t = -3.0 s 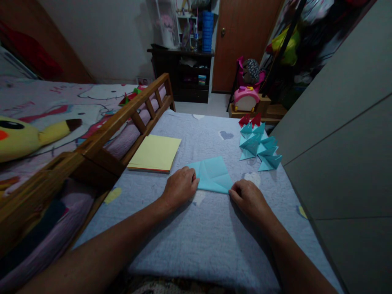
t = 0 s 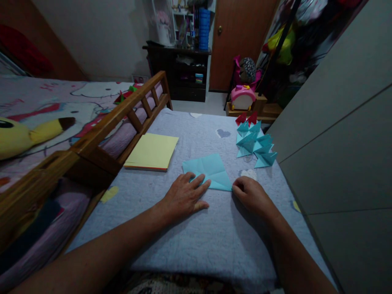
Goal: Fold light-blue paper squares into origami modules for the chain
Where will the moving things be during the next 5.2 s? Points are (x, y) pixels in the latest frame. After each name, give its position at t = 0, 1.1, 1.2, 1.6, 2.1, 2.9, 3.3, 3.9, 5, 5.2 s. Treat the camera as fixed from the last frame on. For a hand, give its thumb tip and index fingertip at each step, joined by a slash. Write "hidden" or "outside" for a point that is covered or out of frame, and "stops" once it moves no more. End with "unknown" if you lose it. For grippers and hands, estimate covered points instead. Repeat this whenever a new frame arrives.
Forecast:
right hand: (235, 187)/(234, 192) (217, 204)/(205, 195) (210, 210)/(202, 195) (208, 219)/(207, 194) (231, 198)/(224, 187) (232, 187)/(230, 189) (233, 188)/(231, 188) (226, 187)/(231, 189) (235, 191)/(232, 190) (235, 190)/(233, 190)

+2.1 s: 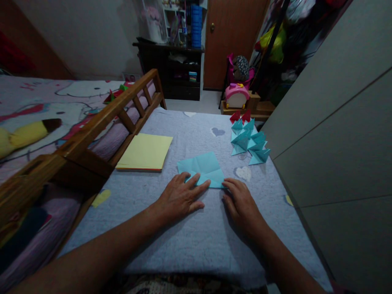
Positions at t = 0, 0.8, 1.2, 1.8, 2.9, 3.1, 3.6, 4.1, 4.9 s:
right hand: (226, 195)/(219, 185) (228, 185)/(225, 186) (229, 186)/(226, 186) (222, 185)/(226, 187) (230, 189)/(228, 188) (230, 187)/(228, 188) (233, 186)/(229, 186) (221, 186)/(228, 184) (235, 185)/(233, 183)

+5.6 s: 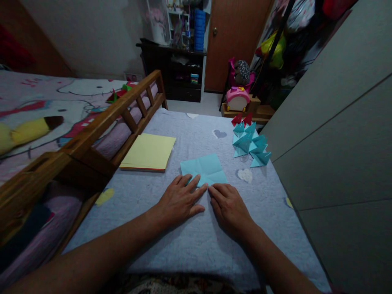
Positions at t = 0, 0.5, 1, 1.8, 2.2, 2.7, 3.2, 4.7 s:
left hand: (203, 208)/(207, 187) (195, 209)/(198, 186) (186, 206)/(187, 187) (185, 204)/(188, 188) (184, 204)/(188, 188) (197, 192)/(206, 180) (203, 185)/(205, 190) (194, 194)/(197, 193)
right hand: (212, 198)/(206, 188) (207, 202)/(204, 192) (195, 205)/(194, 186) (221, 210)/(220, 191) (238, 204)/(233, 192) (225, 190)/(224, 188) (223, 200)/(215, 179) (231, 190)/(226, 189)

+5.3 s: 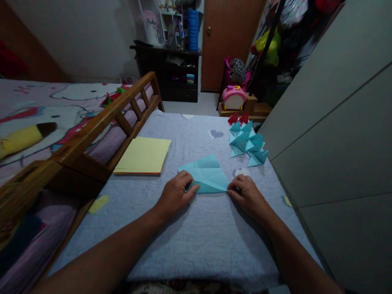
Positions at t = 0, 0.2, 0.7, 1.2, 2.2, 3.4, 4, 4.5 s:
left hand: (197, 185)/(191, 191) (196, 183)/(191, 189) (194, 180)/(190, 183) (193, 179)/(191, 184) (192, 179)/(190, 182) (200, 187)/(200, 188) (212, 218)/(214, 189) (211, 218)/(214, 189)

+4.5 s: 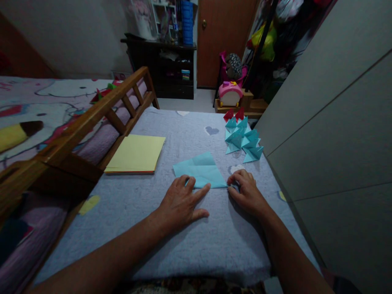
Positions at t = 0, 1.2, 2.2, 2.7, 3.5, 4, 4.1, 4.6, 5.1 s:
right hand: (231, 187)/(228, 185) (236, 183)/(229, 181) (206, 218)/(209, 191) (213, 218)/(215, 190) (219, 211)/(220, 190) (221, 210)/(221, 190) (221, 211)/(220, 191) (225, 188)/(222, 185) (223, 183)/(223, 186)

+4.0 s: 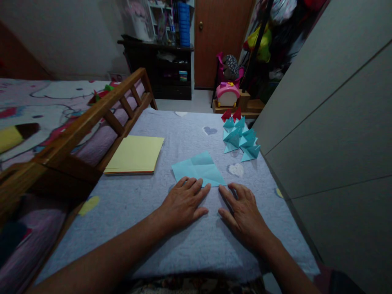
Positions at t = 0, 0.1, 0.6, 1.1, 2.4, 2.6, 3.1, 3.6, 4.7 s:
left hand: (207, 210)/(211, 188) (206, 211)/(213, 190) (207, 211)/(213, 190) (207, 211)/(212, 190) (208, 212)/(212, 189) (208, 213)/(212, 188) (208, 212)/(212, 188) (208, 212)/(212, 189) (196, 211)/(199, 189)
right hand: (221, 207)/(220, 189) (220, 209)/(219, 189) (224, 187)/(221, 183) (222, 182)/(221, 184) (222, 182)/(218, 181) (223, 183)/(217, 183) (218, 184)/(218, 183) (227, 181)/(224, 179) (217, 192)/(208, 190)

